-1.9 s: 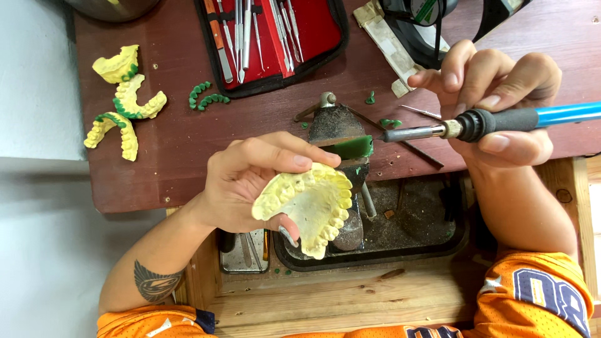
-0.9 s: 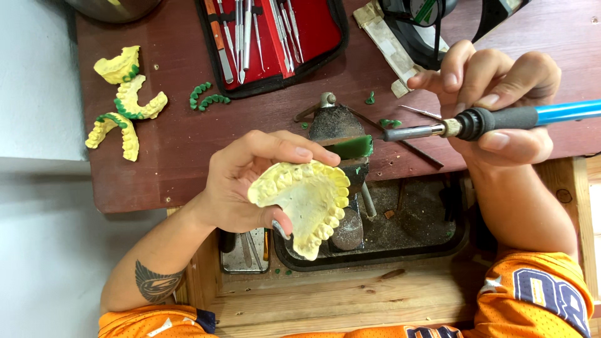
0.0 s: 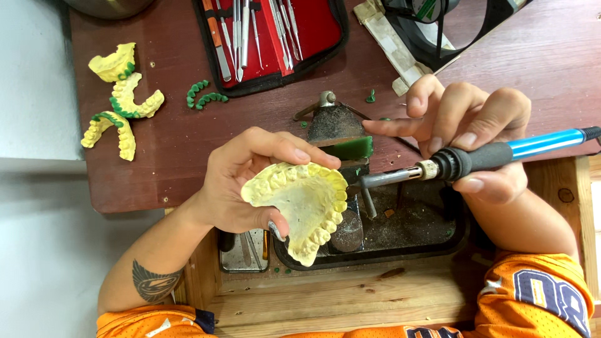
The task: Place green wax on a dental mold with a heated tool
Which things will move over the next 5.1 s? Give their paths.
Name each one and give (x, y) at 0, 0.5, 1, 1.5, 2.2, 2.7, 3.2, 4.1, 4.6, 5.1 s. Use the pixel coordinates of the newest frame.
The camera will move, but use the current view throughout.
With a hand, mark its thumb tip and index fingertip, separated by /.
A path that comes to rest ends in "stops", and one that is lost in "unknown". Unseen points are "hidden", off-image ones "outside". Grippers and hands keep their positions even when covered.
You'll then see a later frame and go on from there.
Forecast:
yellow dental mold: (300, 204) (300, 205) (300, 205) (301, 204) (300, 205) (301, 204) (301, 205) (304, 207) (336, 227) (326, 251)
blue-handled soldering iron: (482, 159) (482, 158) (483, 156) (481, 155) (482, 153) (481, 153) (482, 153) (524, 117) (506, 95) (482, 127)
left hand: (281, 231)/(297, 158) (282, 231)/(299, 158) (282, 231)/(298, 158) (281, 231)/(297, 159) (282, 231)/(298, 158) (282, 231)/(298, 158) (282, 231)/(298, 158) (282, 229)/(307, 157) (312, 226)/(348, 168) (311, 279)/(321, 223)
right hand: (464, 184)/(474, 145) (465, 184)/(473, 148) (466, 179)/(475, 144) (465, 179)/(472, 143) (466, 178)/(472, 140) (466, 178)/(473, 140) (466, 176)/(473, 141) (509, 137)/(514, 97) (484, 117)/(497, 73) (461, 150)/(463, 117)

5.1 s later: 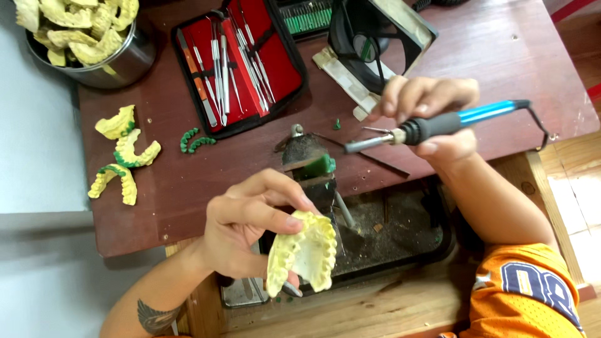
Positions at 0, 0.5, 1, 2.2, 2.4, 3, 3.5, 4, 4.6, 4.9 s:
yellow dental mold: (303, 251) (297, 230) (293, 234) (287, 217) (286, 218) (285, 215) (281, 212) (280, 208) (263, 192) (262, 191)
blue-handled soldering iron: (439, 126) (461, 128) (463, 121) (462, 120) (462, 121) (462, 120) (437, 173) (435, 173) stops
left hand: (292, 279)/(296, 224) (285, 260)/(290, 189) (286, 261)/(291, 191) (263, 223)/(282, 167) (258, 220)/(285, 167) (256, 212)/(286, 160) (256, 206)/(291, 157) (253, 203)/(285, 153) (238, 194)/(260, 149) (237, 192)/(259, 148)
right hand: (424, 148)/(421, 118) (445, 149)/(443, 117) (447, 144)/(447, 109) (446, 146)/(446, 109) (447, 147)/(446, 110) (446, 147)/(447, 109) (419, 198)/(416, 167) (416, 199)/(418, 165) (418, 193)/(423, 156) (416, 193)/(419, 157)

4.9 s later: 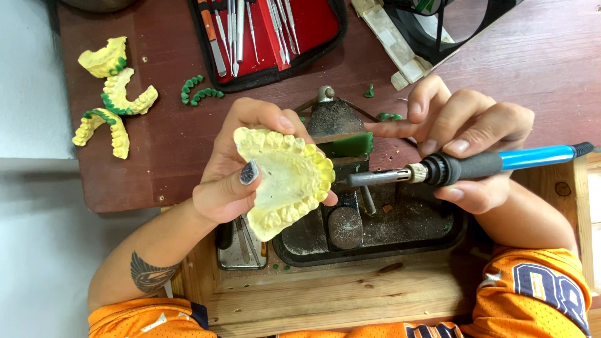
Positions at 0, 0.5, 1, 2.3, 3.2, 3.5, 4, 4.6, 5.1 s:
yellow dental mold: (284, 179) (284, 180) (285, 180) (283, 183) (315, 176) stops
left hand: (257, 179)/(282, 131) (257, 179)/(281, 133) (259, 181)/(282, 134) (257, 187)/(279, 128) (301, 175)/(286, 141) stops

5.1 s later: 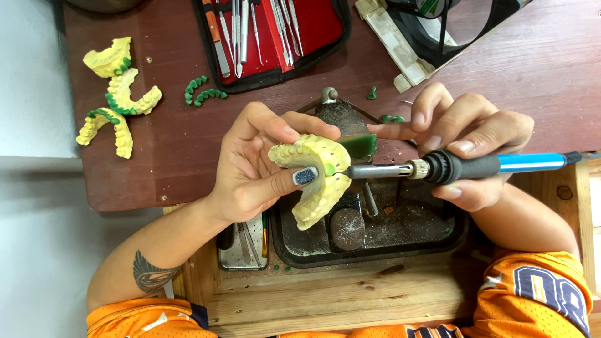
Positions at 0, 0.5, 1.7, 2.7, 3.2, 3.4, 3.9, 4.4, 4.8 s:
yellow dental mold: (317, 176) (317, 176) (298, 176) (303, 180) (304, 192) (307, 195) (305, 199) stops
blue-handled soldering iron: (473, 166) (476, 162) (512, 117) (513, 116) (513, 115) (513, 115) (519, 129) (472, 178) (470, 178)
left hand: (303, 175)/(288, 141) (302, 174)/(289, 141) (282, 199)/(284, 166) (275, 193)/(292, 130) (277, 214)/(293, 138) (281, 224)/(294, 142) (278, 210)/(299, 145) (289, 191)/(318, 146) (290, 194)/(319, 145)
right hand: (446, 189)/(464, 154) (448, 187)/(467, 147) (495, 141)/(497, 103) (496, 137)/(497, 103) (495, 135)/(497, 101) (497, 136)/(497, 102) (498, 154)/(503, 115) (450, 197)/(454, 166) (444, 196)/(447, 167)

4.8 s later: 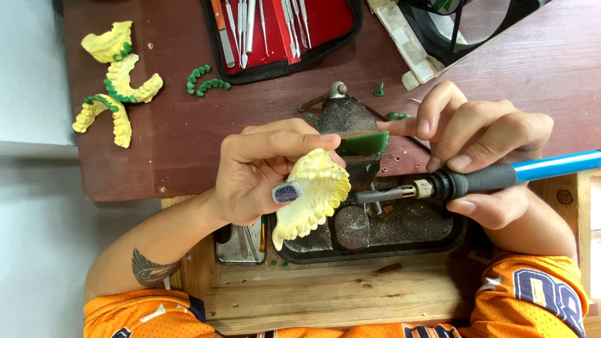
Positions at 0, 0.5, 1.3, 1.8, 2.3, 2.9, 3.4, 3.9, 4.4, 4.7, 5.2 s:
yellow dental mold: (314, 196) (314, 197) (315, 197) (316, 197) (315, 197) (315, 198) (316, 197) (315, 197) (313, 200) (320, 202) (323, 209)
blue-handled soldering iron: (483, 179) (481, 179) (484, 179) (485, 178) (484, 178) (487, 178) (486, 177) (487, 175) (534, 124) (527, 122) (527, 121)
left hand: (299, 190)/(329, 140) (297, 195)/(330, 140) (294, 194)/(329, 141) (291, 196)/(329, 142) (289, 198)/(329, 142) (289, 197)/(328, 141) (291, 195)/(327, 140) (288, 197)/(327, 140) (283, 228)/(310, 144) (300, 241)/(310, 163) (308, 243)/(315, 160)
right hand: (454, 198)/(460, 168) (453, 198)/(461, 167) (453, 198)/(464, 168) (456, 198)/(467, 166) (455, 198)/(464, 169) (460, 196)/(467, 166) (460, 198)/(464, 165) (459, 194)/(470, 163) (511, 143)/(528, 104) (505, 142)/(515, 105) (506, 140)/(514, 104)

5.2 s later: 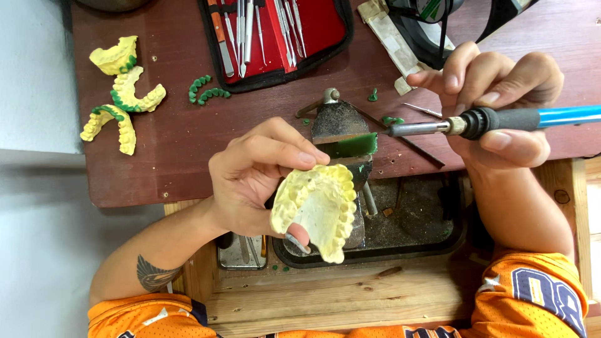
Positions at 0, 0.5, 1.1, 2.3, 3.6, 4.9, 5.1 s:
blue-handled soldering iron: (509, 120) (509, 120) (509, 120) (484, 157) stops
left hand: (303, 240)/(308, 161) (301, 233)/(306, 157) (290, 220)/(307, 152) (296, 224)/(310, 162) (294, 222)/(310, 162) stops
right hand: (490, 139)/(496, 105) (489, 138)/(497, 104) (491, 139)/(495, 105) (464, 178)/(472, 143) stops

